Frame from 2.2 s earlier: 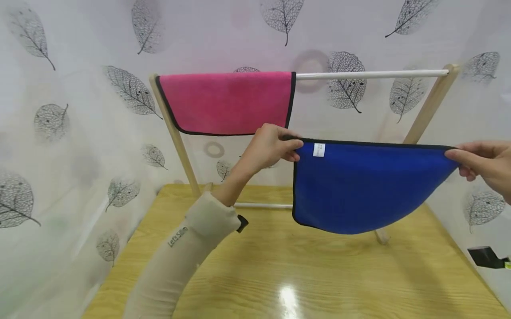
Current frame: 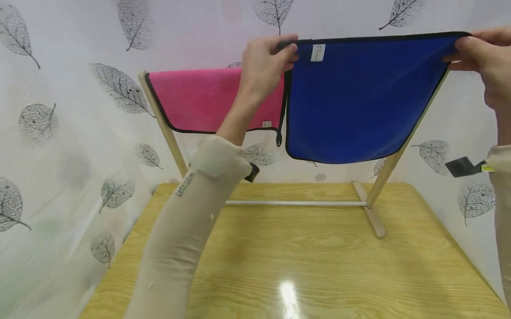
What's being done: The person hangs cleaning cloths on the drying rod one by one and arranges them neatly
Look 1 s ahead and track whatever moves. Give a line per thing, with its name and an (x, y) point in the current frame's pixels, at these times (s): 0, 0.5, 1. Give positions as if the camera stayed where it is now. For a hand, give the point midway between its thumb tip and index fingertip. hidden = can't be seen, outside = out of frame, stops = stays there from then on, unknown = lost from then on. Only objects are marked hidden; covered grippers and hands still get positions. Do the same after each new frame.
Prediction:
blue cleaning cloth with black trim: (359, 99) (358, 91) (358, 89)
right hand: (464, 34) (455, 29) (453, 28)

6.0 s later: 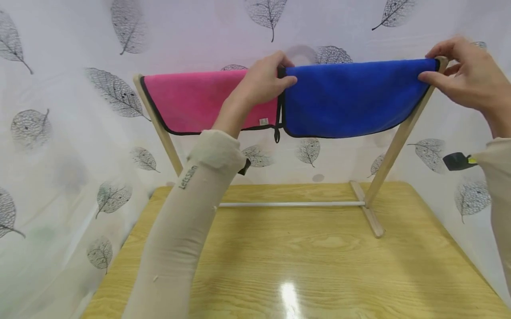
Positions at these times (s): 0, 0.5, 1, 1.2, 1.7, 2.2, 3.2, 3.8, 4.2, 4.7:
left hand: (294, 72) (293, 72) (290, 70) (290, 71) (290, 70) (294, 69) (261, 80) (228, 125) (217, 154) (212, 183)
right hand: (427, 62) (432, 57) (428, 62) (433, 58) (430, 63) (431, 61) (430, 76) (404, 112) (386, 143) (371, 179)

